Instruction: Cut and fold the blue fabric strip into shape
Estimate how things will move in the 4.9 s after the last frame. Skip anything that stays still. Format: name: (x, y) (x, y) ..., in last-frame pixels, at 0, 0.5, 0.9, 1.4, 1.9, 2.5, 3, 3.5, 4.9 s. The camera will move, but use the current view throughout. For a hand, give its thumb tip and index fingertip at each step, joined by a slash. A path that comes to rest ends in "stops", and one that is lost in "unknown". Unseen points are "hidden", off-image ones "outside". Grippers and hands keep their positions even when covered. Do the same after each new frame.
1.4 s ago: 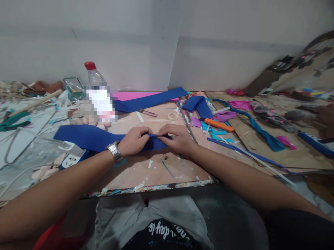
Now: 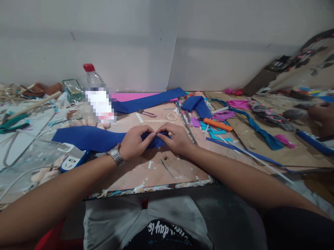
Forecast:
left hand: (156, 133)/(155, 136) (157, 133)/(156, 135) (157, 135)/(155, 136) (156, 135)/(154, 136) (155, 135)/(154, 137) (151, 134)/(151, 138) (149, 135)/(153, 136) (145, 135)/(151, 137) (148, 137)/(152, 136)

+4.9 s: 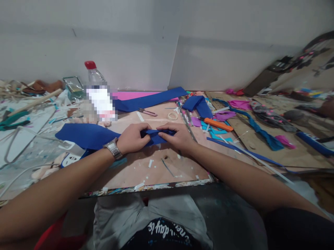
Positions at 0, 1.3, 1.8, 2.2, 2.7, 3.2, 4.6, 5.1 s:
left hand: (149, 136)/(152, 135) (155, 132)/(154, 136) (154, 133)/(152, 134) (154, 137)/(155, 138) (148, 134)/(153, 136) (151, 135)/(152, 137) (154, 136)/(152, 141) (152, 136)/(148, 142)

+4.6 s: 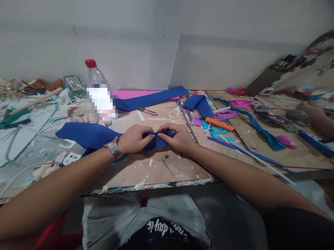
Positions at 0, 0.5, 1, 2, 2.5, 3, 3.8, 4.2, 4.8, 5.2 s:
left hand: (155, 135)/(152, 141) (153, 135)/(148, 141) (153, 135)/(152, 141) (147, 132)/(151, 133) (149, 129)/(150, 133) (157, 132)/(156, 137) stops

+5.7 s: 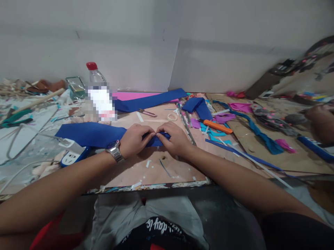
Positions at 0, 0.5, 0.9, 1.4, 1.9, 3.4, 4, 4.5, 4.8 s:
left hand: (155, 134)/(155, 136) (156, 135)/(154, 136) (153, 137)/(153, 138) (153, 138)/(153, 139) (153, 138)/(154, 138) (141, 132)/(144, 131) (149, 141)/(150, 143) (143, 135)/(147, 135) (151, 141)/(152, 142)
right hand: (157, 134)/(157, 135) (156, 135)/(156, 137) (157, 137)/(155, 138) (156, 139)/(154, 139) (157, 137)/(156, 138) (156, 137)/(156, 138) (154, 141)/(153, 141) (156, 139)/(154, 139) (154, 142)/(153, 142)

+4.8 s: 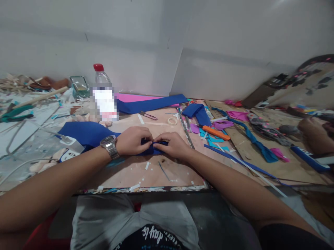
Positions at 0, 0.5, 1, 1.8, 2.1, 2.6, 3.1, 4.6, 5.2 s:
left hand: (151, 143)/(152, 144) (153, 142)/(150, 144) (145, 140)/(151, 142) (140, 137)/(144, 140) (139, 138)/(141, 141) (148, 136)/(143, 142) (153, 136)/(148, 141) (153, 138)/(151, 142) (154, 139)/(152, 141)

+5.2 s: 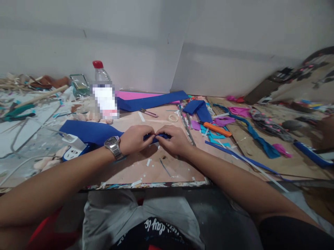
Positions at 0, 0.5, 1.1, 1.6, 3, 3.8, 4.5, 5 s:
left hand: (155, 136)/(153, 139) (156, 136)/(155, 138) (154, 137)/(153, 139) (152, 135)/(151, 137) (148, 140)/(150, 146) (155, 138)/(153, 144) (155, 135)/(151, 144) (156, 136)/(151, 143)

